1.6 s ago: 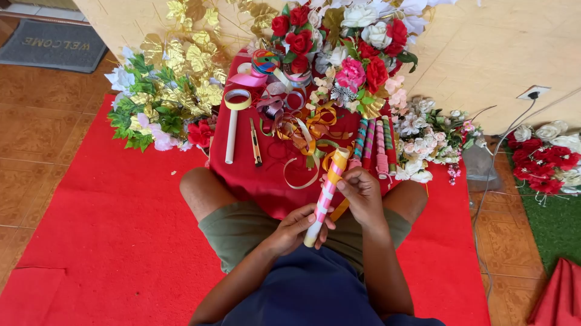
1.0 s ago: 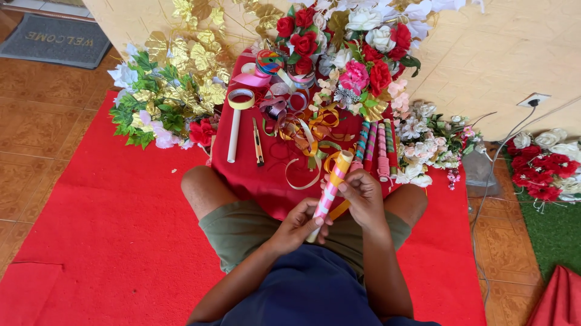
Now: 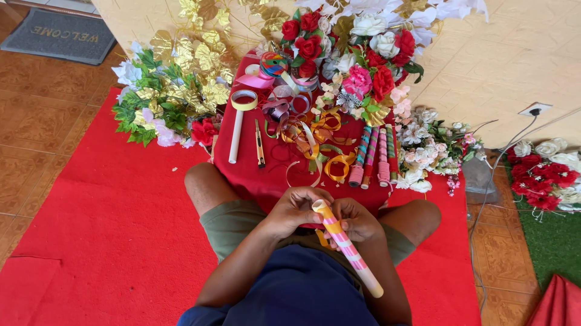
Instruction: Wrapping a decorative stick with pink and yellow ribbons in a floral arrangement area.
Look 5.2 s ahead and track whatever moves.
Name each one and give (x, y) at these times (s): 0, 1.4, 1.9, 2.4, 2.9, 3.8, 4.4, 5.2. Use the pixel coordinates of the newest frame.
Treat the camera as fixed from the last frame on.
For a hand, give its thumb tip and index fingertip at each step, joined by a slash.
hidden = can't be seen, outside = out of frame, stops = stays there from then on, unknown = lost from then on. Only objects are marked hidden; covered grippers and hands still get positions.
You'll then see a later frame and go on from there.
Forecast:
pink and white striped stick: (347, 246) (325, 205) (324, 200) (323, 201) (324, 208) (323, 208) (323, 209) (318, 218)
yellow ribbon strip: (332, 225) (331, 185) (331, 183) (329, 185) (329, 191) (329, 193) (327, 202) (319, 210)
left hand: (321, 218)/(324, 205) (329, 221)/(323, 200) (330, 215)/(328, 198) (327, 217)/(330, 199) (321, 220)/(333, 208) (318, 219)/(335, 211) (320, 217)/(327, 203) (306, 204)/(311, 192)
right hand: (341, 225)/(337, 222) (335, 191)/(339, 190) (333, 188)/(336, 190) (336, 189)/(338, 192) (334, 194)/(337, 198) (335, 198)/(336, 200) (329, 205)/(334, 206) (322, 209)/(325, 210)

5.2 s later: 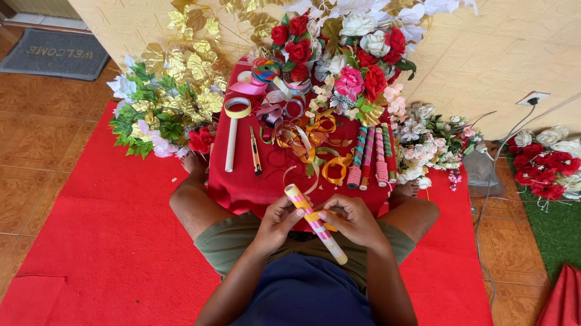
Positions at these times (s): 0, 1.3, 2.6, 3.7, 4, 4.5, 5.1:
pink and white striped stick: (316, 224) (312, 221) (312, 215) stops
left hand: (303, 210)/(308, 198) (297, 210)/(307, 195) (298, 206)/(303, 192) (296, 207)/(302, 194) (295, 205)/(300, 191) (298, 209)/(303, 194) (298, 206)/(303, 184)

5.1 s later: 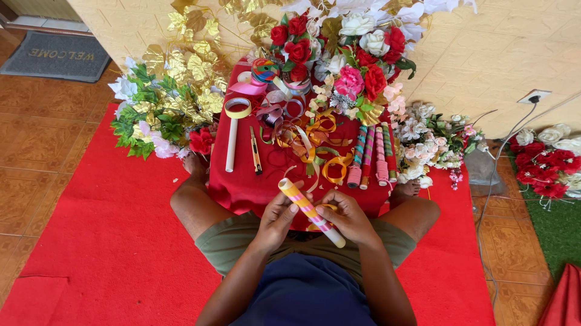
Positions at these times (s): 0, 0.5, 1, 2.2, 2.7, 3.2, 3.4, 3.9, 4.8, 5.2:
left hand: (297, 206)/(302, 183) (305, 205)/(303, 194) (300, 208)/(301, 197) (300, 209)/(303, 197) (299, 210)/(303, 190) stops

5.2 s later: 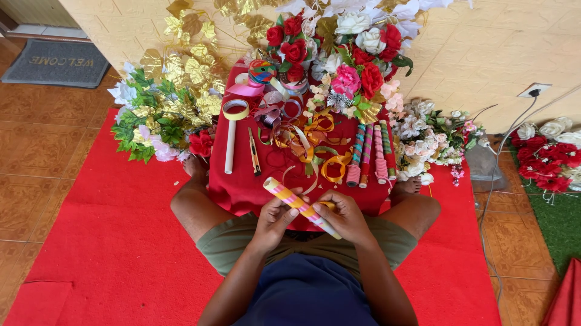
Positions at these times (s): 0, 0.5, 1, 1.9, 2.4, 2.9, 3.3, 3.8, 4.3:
pink and white striped stick: (302, 208) (302, 207) (300, 208) (297, 216) (294, 206) stops
left hand: (297, 211)/(301, 191) (303, 207)/(302, 195) (299, 208)/(300, 193) (296, 219)/(298, 204) (293, 219)/(291, 180) (294, 205)/(291, 191) stops

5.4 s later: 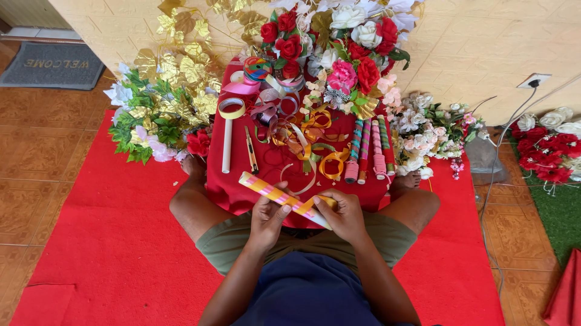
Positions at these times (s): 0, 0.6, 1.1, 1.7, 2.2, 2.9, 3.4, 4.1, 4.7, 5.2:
pink and white striped stick: (286, 201) (283, 200) (284, 199) (282, 196) (284, 203) (282, 201) (284, 200) (281, 198) (273, 191) (271, 189)
yellow ribbon strip: (309, 205) (308, 205) (308, 204) (308, 203) (310, 208) (300, 210) (303, 206) (302, 194) (293, 197) (293, 199)
left hand: (290, 206)/(286, 184) (286, 207)/(280, 182) (286, 207)/(279, 179) (296, 204)/(291, 189) (290, 209)/(289, 193) (287, 204)/(288, 191) (291, 204)/(290, 190) (293, 204)/(288, 193) (285, 194)/(277, 182) (283, 193)/(275, 181)
right hand: (315, 197)/(314, 201) (313, 200)/(312, 201) (313, 202)/(315, 204) (312, 200)/(312, 199) (324, 202)/(320, 204) (306, 220)/(306, 200) (311, 204)/(309, 199) (300, 205)/(300, 201) (290, 206)/(289, 201) (293, 209)/(291, 204)

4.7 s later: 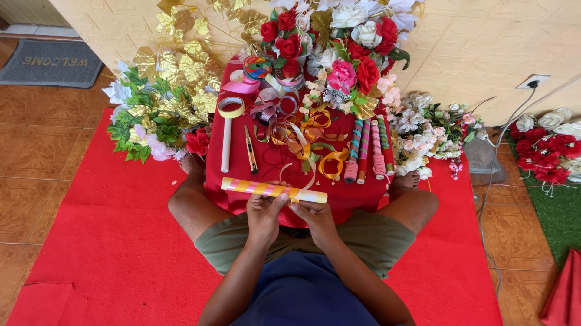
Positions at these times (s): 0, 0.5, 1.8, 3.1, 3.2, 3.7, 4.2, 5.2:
pink and white striped stick: (274, 190) (272, 188) (274, 190) (273, 186) (274, 187) (281, 193) (287, 201) (286, 198)
yellow ribbon strip: (294, 197) (294, 198) (300, 211) (294, 211) (298, 210) (312, 203) stops
left hand: (286, 193)/(278, 182) (284, 193)/(276, 180) (286, 194)/(279, 182) (285, 190)/(277, 177) (286, 191)/(279, 178) (296, 199)/(288, 185) (303, 209)/(297, 195) (313, 214)/(305, 196)
right hand: (291, 205)/(290, 201) (294, 208)/(291, 203) (306, 211)/(301, 215) (296, 219)/(293, 218) (304, 215)/(298, 216) (319, 203)/(317, 201) (322, 198)/(321, 199) (317, 203)/(316, 204)

